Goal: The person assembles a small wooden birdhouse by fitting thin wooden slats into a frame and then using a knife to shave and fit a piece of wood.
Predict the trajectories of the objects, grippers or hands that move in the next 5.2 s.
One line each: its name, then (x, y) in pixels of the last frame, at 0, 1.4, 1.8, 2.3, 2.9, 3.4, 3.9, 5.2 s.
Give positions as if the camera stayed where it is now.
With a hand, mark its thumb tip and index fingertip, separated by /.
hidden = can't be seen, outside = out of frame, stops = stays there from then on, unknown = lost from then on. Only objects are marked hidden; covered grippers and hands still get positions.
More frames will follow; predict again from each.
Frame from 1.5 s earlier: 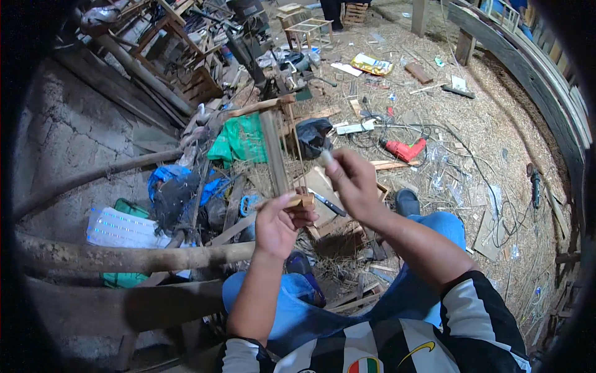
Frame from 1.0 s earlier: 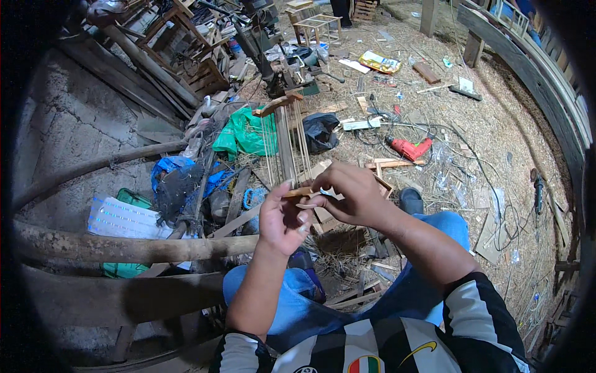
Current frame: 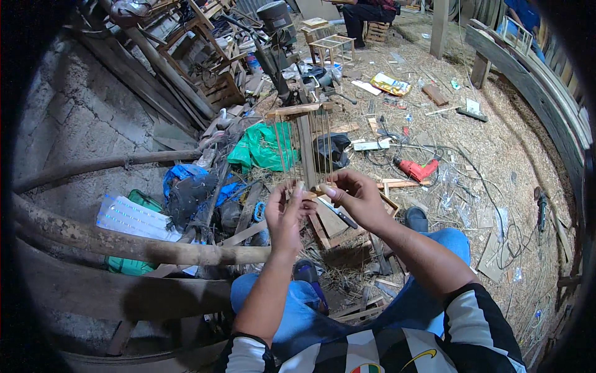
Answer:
small wooden frame with thin slats: (304, 149) (335, 158) (335, 168) (333, 169) (337, 169) (339, 170) (345, 166) (334, 172)
left hand: (299, 188)/(301, 182) (315, 207)/(309, 194) (291, 191)/(291, 185) (298, 193)/(291, 181) (301, 196)/(307, 191) (297, 196)/(311, 197) (299, 205)/(310, 204) (288, 199)/(302, 215)
right hand: (326, 190)/(328, 183) (372, 145)/(369, 155) (373, 159)/(362, 154) (379, 142)/(362, 153) (376, 149)/(366, 133) (378, 138)/(368, 140) (381, 137)/(374, 145) (376, 144)/(372, 156)

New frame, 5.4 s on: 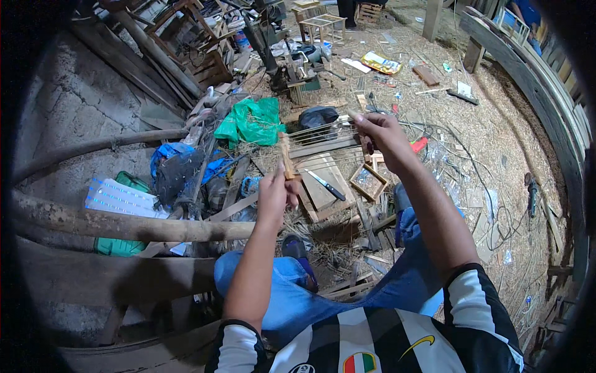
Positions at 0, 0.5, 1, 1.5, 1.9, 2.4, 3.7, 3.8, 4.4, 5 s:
small wooden frame with thin slats: (321, 142) (315, 162) (311, 172) (310, 172) (315, 183) (311, 177) (305, 168) (312, 171) (377, 182) (369, 178)
black-handled knife: (325, 185) (325, 185) (325, 185) (325, 185) (325, 185) (325, 185) (366, 134) (377, 130) (423, 114) (424, 104)
left hand: (281, 165)/(294, 177) (292, 175)/(299, 179) (296, 189)/(301, 193) (302, 193)/(306, 196) (298, 196)/(300, 198) (303, 193)/(303, 196) (313, 190)/(306, 191) (322, 192)/(317, 192) (373, 203)/(372, 204) (367, 201)/(363, 201)
right hand: (354, 117)/(354, 130) (332, 142)/(340, 137) (326, 156)/(331, 153) (328, 164)/(333, 158) (327, 193)/(335, 179) (334, 183)/(340, 173) (370, 154)/(377, 157) (379, 148)/(387, 155) (415, 142)/(414, 145) (422, 138)/(422, 144)

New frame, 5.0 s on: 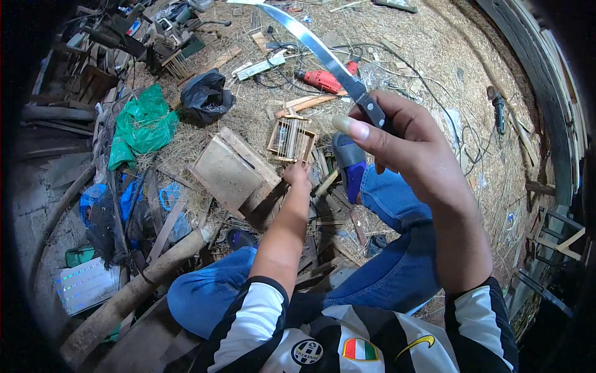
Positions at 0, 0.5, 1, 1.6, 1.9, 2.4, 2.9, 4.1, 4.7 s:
black-handled knife: (330, 61) (303, 111) (383, 279) (384, 246) (343, 267) (351, 257) (341, 201) (306, 207) (323, 200)
thin wooden stick: hidden hidden hidden hidden hidden hidden (292, 215) (302, 205) (302, 223)
left hand: (300, 160)/(296, 161) (316, 190)/(318, 189) (310, 225)/(313, 226) (316, 243)/(318, 242) (320, 260)/(324, 257) (311, 241)/(313, 235) (280, 235)/(279, 232) (295, 233)/(296, 232) (303, 229)/(297, 227)
right hand: (344, 132)/(348, 128) (326, 134)/(327, 135) (318, 140)/(334, 113) (336, 134)/(344, 123) (338, 179)/(350, 172) (361, 205)/(365, 199) (344, 188)/(349, 188) (299, 218)/(302, 219) (310, 202)/(314, 201)

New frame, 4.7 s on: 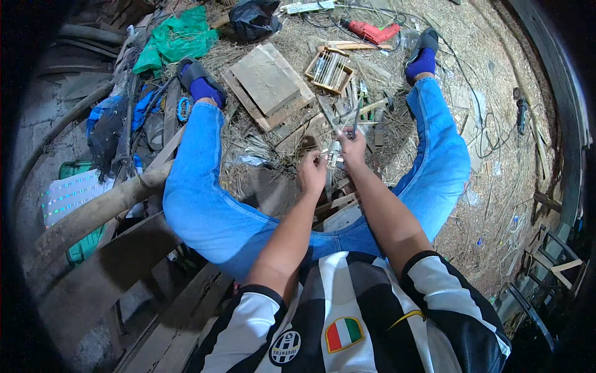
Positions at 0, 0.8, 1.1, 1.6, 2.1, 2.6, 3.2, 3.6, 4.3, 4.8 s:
black-handled knife: (357, 118) (366, 126) (361, 130) (340, 145) (337, 142) (339, 130) (344, 126) (343, 118) (347, 127) (339, 137)
light brown wooden block: (300, 133) (300, 133) (300, 133) (300, 133) (301, 132) (312, 140) (315, 142) (316, 142) (311, 143) (311, 144)
wooden-handled hammer: (368, 108) (368, 108) (368, 108) (368, 108) (368, 108) (367, 107) (375, 114) stops
left hand: (325, 157)/(318, 155) (338, 166)/(333, 174) (335, 178)/(328, 180) (315, 178)/(312, 173) (290, 157)/(284, 142) (303, 166)/(300, 151) (310, 175)/(305, 159) (309, 171)/(307, 158) (303, 168)/(299, 160) (307, 169)/(298, 158)
right hand: (337, 132)/(340, 132) (349, 139)/(352, 140) (347, 143)/(352, 144) (328, 159)/(334, 163) (345, 144)/(348, 147) (342, 136)/(353, 124) (349, 134)/(352, 133) (348, 125)/(350, 126) (351, 134)/(357, 136) (343, 145)/(348, 142)

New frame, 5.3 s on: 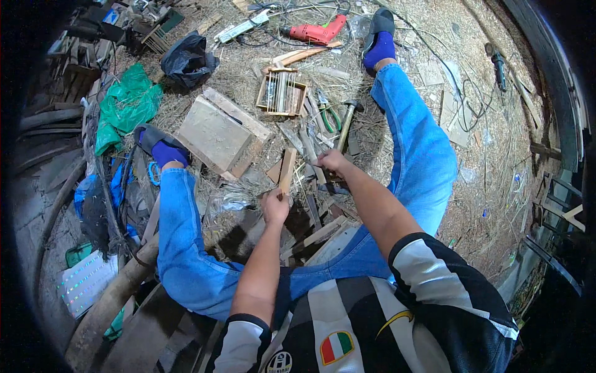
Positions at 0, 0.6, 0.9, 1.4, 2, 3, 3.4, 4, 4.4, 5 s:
black-handled knife: (307, 160) (312, 142) (298, 146) hidden hidden hidden (304, 112) (256, 179) (286, 169) (253, 156)
flat pale wooden strip: (311, 154) (303, 158) (303, 154) (298, 123) (287, 92) (292, 88) (290, 117) (206, 258) (173, 225) (160, 211)
left hand: (287, 195)/(282, 192) (306, 179)/(304, 175) (299, 178)/(298, 175) (294, 158)/(294, 155) (286, 132)/(288, 131) (284, 132)/(289, 129) (281, 158)/(280, 152) (204, 183)/(200, 172) (193, 175)/(188, 170) (193, 165)/(186, 161)
right hand: (314, 164)/(317, 160) (305, 161)/(308, 158) (304, 152)/(306, 152) (298, 134)/(301, 134) (292, 117)/(294, 121) (297, 117)/(299, 116) (290, 125)/(292, 123) (261, 198)/(263, 186) (293, 185)/(300, 180) (267, 181)/(268, 164)

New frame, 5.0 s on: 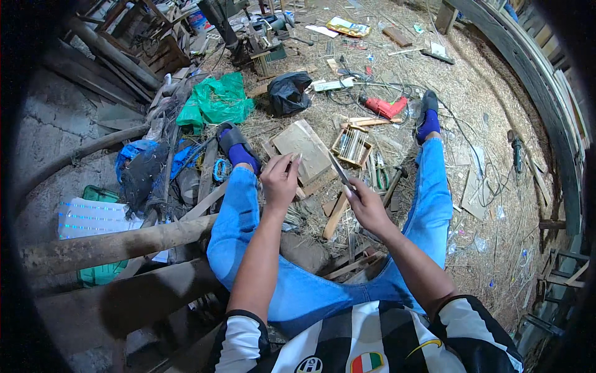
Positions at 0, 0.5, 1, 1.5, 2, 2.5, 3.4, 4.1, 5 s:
black-handled knife: (341, 173) (307, 155) (349, 152) (368, 145) (337, 119) (316, 125) (307, 147) (301, 147) (300, 146)
flat pale wooden strip: (297, 160) (300, 163) (296, 158) (302, 154) (320, 157) (300, 163) stops
left hand: (297, 160)/(293, 154) (300, 163)/(297, 156) (268, 150)/(271, 153) (259, 155)/(261, 157) (284, 159)/(272, 149) (299, 161)/(299, 157) (300, 158)/(295, 158) stops
right hand: (347, 192)/(348, 182) (321, 179)/(322, 169) (336, 168)/(338, 166) (355, 155)/(347, 157) (332, 143)/(334, 140) (318, 148)/(321, 145) (321, 168)/(327, 167) (315, 166)/(322, 165) (315, 166)/(322, 165)

